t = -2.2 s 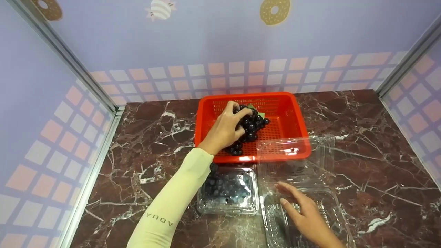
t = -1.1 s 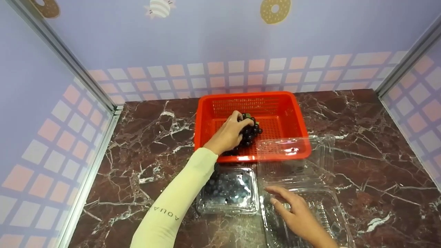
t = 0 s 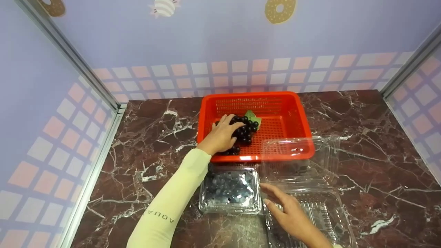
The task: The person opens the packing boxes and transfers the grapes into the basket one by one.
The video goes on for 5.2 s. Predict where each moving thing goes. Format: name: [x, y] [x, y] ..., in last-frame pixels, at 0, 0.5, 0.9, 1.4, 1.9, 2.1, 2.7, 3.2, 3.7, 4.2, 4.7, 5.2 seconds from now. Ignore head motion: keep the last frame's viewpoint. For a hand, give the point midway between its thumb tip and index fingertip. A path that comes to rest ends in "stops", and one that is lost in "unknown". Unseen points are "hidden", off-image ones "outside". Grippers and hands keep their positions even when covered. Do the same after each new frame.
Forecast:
left hand: [237, 128] [236, 131] [235, 136] [234, 144] [234, 156] [234, 160] [237, 177] [237, 188] stops
right hand: [259, 190] [259, 189] [260, 188] [258, 189] [258, 188] [257, 188] [253, 191] [251, 192] [249, 193] [246, 191] [242, 191] [242, 191]

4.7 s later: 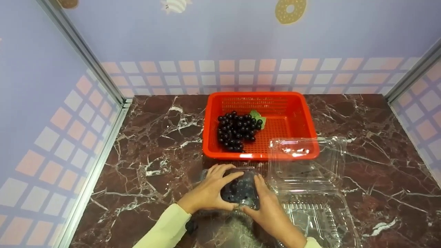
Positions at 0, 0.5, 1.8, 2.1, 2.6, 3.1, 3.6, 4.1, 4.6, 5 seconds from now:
left hand: [237, 187] [240, 187] [239, 184] [239, 184] [238, 182] [237, 182] [237, 176] [237, 170] [236, 158] [237, 153]

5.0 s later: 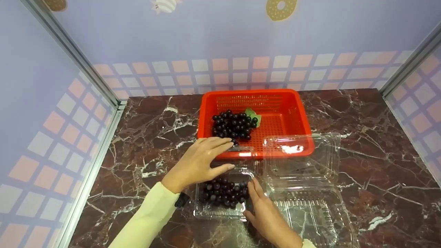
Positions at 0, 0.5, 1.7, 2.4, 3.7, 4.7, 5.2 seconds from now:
purple grape bunch: [225, 193] [225, 193] [226, 198] [227, 199] [228, 203] [230, 196] [228, 181]
clear plastic clamshell box: [224, 194] [223, 197] [222, 199] [222, 200] [222, 203] [222, 205] [221, 206]
left hand: [231, 152] [234, 160] [233, 190] [232, 197] [228, 201] [227, 195] [224, 182]

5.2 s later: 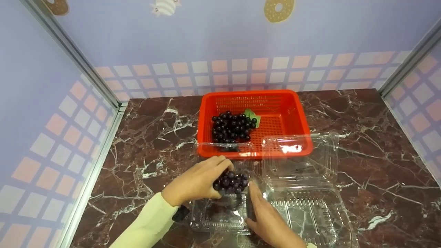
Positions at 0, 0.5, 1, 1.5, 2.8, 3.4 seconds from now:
purple grape bunch: [227, 181] [228, 168] [229, 152] [232, 138] [244, 130] [242, 141]
left hand: [223, 182] [224, 168] [226, 152] [230, 138] [243, 126] [251, 126]

